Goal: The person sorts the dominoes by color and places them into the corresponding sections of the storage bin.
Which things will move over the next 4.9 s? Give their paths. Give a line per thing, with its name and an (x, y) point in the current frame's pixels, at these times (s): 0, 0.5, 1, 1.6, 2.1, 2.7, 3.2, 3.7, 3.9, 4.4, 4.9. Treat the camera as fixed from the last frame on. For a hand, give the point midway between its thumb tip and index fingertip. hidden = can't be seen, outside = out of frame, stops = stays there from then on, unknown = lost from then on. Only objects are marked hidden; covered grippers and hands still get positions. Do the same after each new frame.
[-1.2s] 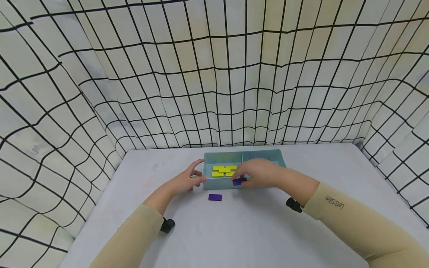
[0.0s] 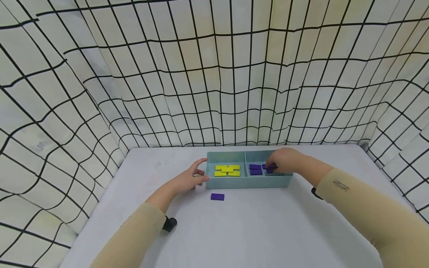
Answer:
right hand: (261, 170) (261, 170) (260, 168) (258, 164) (251, 167) (239, 181) (228, 194) (216, 199) (213, 199) stops

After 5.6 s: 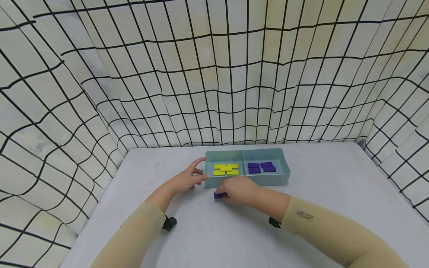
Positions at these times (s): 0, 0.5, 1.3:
purple domino: (221, 195) (231, 185) (260, 165)
right hand: (212, 197) (222, 189) (248, 167)

